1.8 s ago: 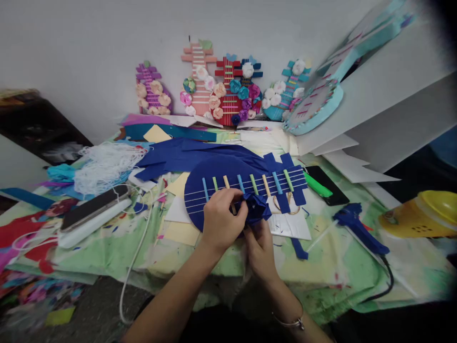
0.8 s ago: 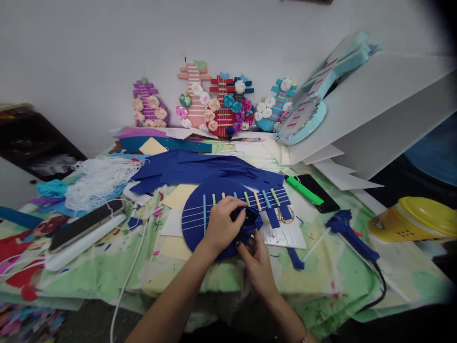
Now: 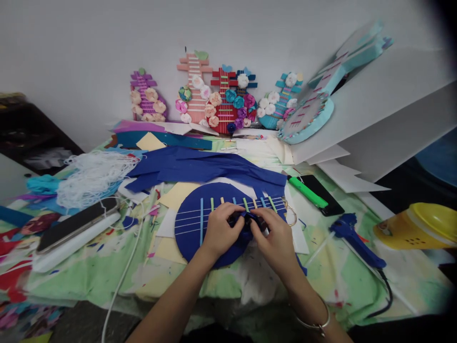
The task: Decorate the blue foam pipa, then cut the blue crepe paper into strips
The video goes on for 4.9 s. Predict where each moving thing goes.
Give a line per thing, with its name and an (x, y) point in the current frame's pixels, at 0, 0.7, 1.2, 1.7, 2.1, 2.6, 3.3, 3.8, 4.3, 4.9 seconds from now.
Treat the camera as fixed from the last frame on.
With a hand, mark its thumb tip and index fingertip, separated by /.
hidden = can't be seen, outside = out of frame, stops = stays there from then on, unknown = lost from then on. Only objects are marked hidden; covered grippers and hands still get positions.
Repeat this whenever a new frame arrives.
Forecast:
dark blue paper flower: (246, 224) (248, 222) (249, 221) (246, 220) (246, 220) (246, 214) (251, 216) (247, 217) (244, 217) (242, 220)
blue hot glue gun: (353, 238) (353, 238) (353, 238) (353, 238) (353, 238) (353, 238) (351, 235) (360, 255) (283, 253) (276, 249)
left hand: (239, 217)/(247, 212) (239, 211)/(246, 210) (239, 205)/(242, 204) (240, 242)/(235, 213) (236, 231)/(237, 232) (240, 224)/(244, 227) (249, 228)/(252, 222) (246, 222)/(250, 222) (243, 220)/(248, 223) (242, 220)/(247, 222)
right hand: (255, 220)/(249, 211) (327, 239)/(327, 229) (358, 247)/(371, 233) (292, 226)/(289, 213) (278, 222)/(279, 210) (277, 225)/(275, 213) (348, 246)/(362, 239) (337, 265)/(331, 255) (274, 265)/(273, 258) (268, 259)/(270, 261)

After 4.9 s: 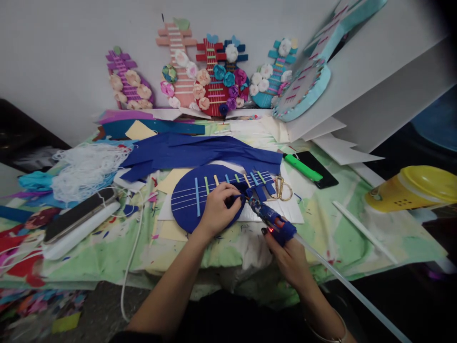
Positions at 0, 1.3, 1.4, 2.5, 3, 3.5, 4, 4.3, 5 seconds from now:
dark blue paper flower: (237, 195) (241, 193) (241, 193) (244, 191) (244, 191) (245, 191) (247, 191) (248, 191) (243, 192)
blue hot glue gun: (271, 219) (331, 235) (336, 232) (349, 216) (349, 216) (349, 216) (349, 216) (349, 216) (340, 212)
left hand: (238, 198)/(244, 199) (243, 200)/(247, 199) (243, 200)/(247, 199) (244, 198)/(249, 198) (246, 198)/(250, 198) (247, 196)/(250, 197) (247, 197)/(250, 199) (253, 199)/(250, 195) (201, 185)/(207, 190)
right hand: (265, 230)/(267, 232) (340, 233)/(337, 231) (341, 234)/(341, 230) (254, 204)/(249, 207) (253, 201)/(249, 205) (254, 203)/(249, 207) (257, 203)/(250, 203) (257, 201)/(251, 200) (346, 220)/(348, 216)

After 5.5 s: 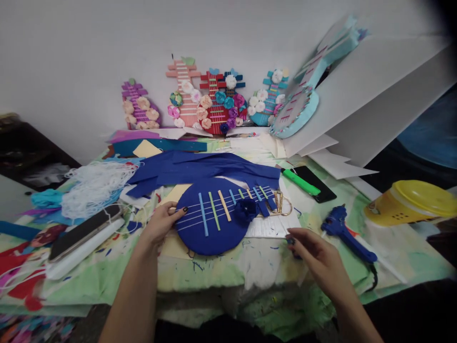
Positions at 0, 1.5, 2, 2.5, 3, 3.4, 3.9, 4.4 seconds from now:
dark blue paper flower: (245, 210) (245, 210) (237, 180) (238, 179) (241, 176) (241, 176) stops
left hand: (192, 207)/(184, 208) (221, 186)/(219, 175) (220, 186)/(221, 180) (224, 190)/(227, 179) (235, 172)/(246, 162) (232, 169)/(241, 164) (234, 176)/(248, 163) (242, 173)/(247, 177)
right hand: (293, 240)/(289, 232) (261, 205)/(254, 191) stops

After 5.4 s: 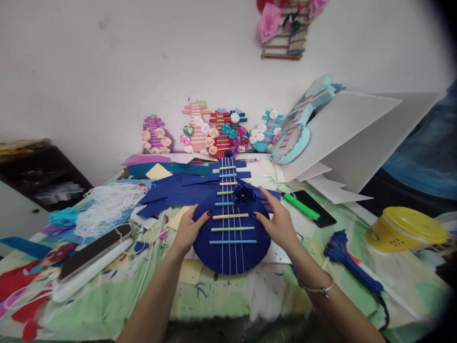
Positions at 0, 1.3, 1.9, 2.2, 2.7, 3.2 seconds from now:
blue foam pipa: (231, 217) (214, 187) (223, 197) (225, 198) (227, 197) (228, 197)
dark blue paper flower: (244, 194) (244, 194) (241, 179) (242, 180) (243, 179) (246, 182)
left hand: (212, 209)/(210, 206) (193, 183)/(192, 177) (204, 191)/(204, 186) (207, 192)/(205, 186) (209, 190)/(206, 185) (212, 191)/(209, 185)
right hand: (257, 212)/(259, 188) (311, 183)/(299, 171) (249, 178)/(245, 174) (249, 178)/(245, 177) (255, 180)/(248, 169) (258, 181)/(254, 172)

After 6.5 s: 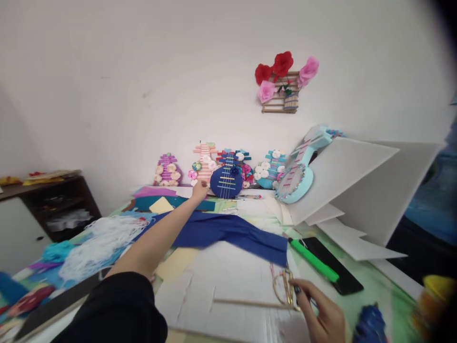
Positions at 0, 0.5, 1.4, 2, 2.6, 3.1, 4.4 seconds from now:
blue hot glue gun: (371, 327) (371, 327) (382, 341) (401, 330) outside stops
thin wooden stick: (251, 304) (251, 304) (251, 304) (256, 306) (232, 260) (163, 236) hidden
left hand: (211, 182)/(208, 179) (210, 264)/(209, 252) (224, 299)/(224, 290) (225, 302)/(227, 307) (197, 272)/(210, 266) (144, 258)/(146, 256) (212, 218)/(212, 212)

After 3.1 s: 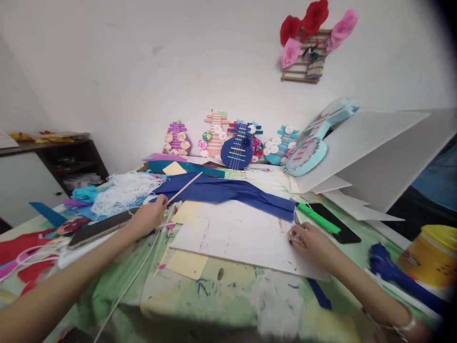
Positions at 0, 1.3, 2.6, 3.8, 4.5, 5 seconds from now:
blue crepe paper sheet: (228, 191) (238, 193) (250, 202) (274, 165) (243, 210) (241, 212)
gold-handled scissors: (297, 229) hidden (318, 242) (318, 242) hidden hidden
left hand: (167, 205)/(167, 205) (223, 184)/(223, 179) (237, 226)/(250, 197) (206, 151)/(207, 152) (200, 241)/(210, 232) (201, 240)/(215, 240)
right hand: (295, 240)/(292, 239) (294, 221)/(288, 220) (328, 214)/(326, 213) (357, 158)/(353, 152) (315, 254)/(308, 251) (323, 256)/(312, 236)

